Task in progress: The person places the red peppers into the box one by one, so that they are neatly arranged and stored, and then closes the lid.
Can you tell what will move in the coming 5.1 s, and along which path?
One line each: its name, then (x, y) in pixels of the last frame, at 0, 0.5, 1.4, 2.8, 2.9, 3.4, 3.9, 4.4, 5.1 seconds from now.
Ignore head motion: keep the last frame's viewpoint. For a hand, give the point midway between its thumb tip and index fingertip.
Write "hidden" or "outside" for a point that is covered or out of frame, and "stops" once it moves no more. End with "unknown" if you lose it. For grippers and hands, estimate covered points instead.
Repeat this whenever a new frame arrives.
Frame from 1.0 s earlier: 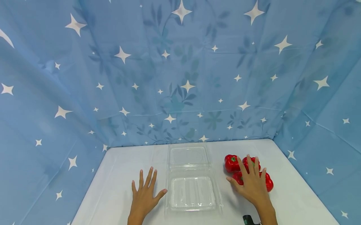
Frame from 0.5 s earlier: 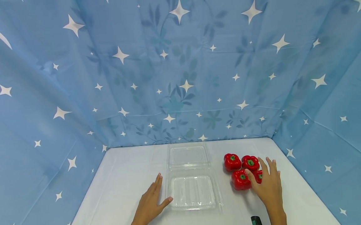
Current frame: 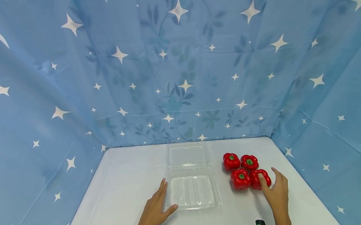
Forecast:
red bell pepper: (261, 179) (261, 180) (261, 179) (268, 175) (268, 174) (258, 169) (224, 164) (209, 168) (196, 172)
right hand: (270, 172) (266, 176) (267, 178) (273, 173) (272, 172) (261, 167) (227, 164) (210, 168) (199, 174)

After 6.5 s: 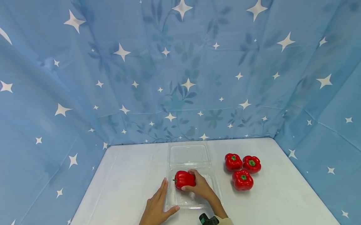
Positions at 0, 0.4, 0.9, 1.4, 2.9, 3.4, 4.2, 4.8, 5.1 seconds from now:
right hand: (187, 180) (187, 180) (185, 179) (185, 180) (206, 167) (232, 163) (246, 178) (247, 181) (246, 182)

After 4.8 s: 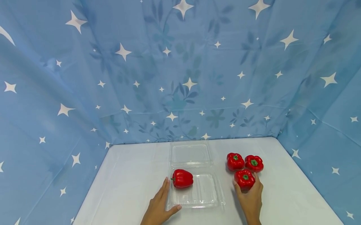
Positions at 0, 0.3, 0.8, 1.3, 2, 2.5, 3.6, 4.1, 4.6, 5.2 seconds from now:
red bell pepper: (245, 179) (245, 180) (244, 179) (243, 177) (231, 172) (224, 171) (206, 174) (205, 176) stops
right hand: (249, 181) (248, 182) (248, 183) (245, 178) (234, 173) (227, 171) (207, 175) (206, 177) stops

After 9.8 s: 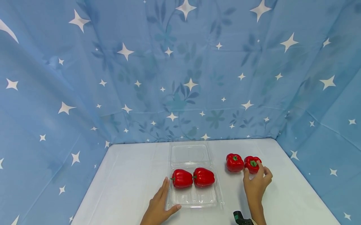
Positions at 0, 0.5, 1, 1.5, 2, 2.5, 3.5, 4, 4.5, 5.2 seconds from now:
red bell pepper: (253, 165) (253, 165) (253, 165) (254, 167) (254, 168) (256, 172) (258, 174) (259, 172) (255, 170) (255, 166)
right hand: (256, 168) (256, 170) (255, 171) (257, 172) (258, 172) (265, 173) (264, 174) (265, 172) (261, 169) (260, 166)

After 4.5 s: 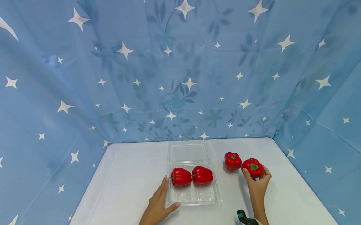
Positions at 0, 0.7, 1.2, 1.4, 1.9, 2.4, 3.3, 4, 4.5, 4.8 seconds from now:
red bell pepper: (253, 168) (253, 164) (251, 162) (246, 163) (234, 166) (225, 168) (196, 181) (185, 189) stops
right hand: (258, 167) (258, 164) (255, 162) (251, 162) (239, 163) (231, 165) (199, 178) (185, 188) (183, 189) (182, 189)

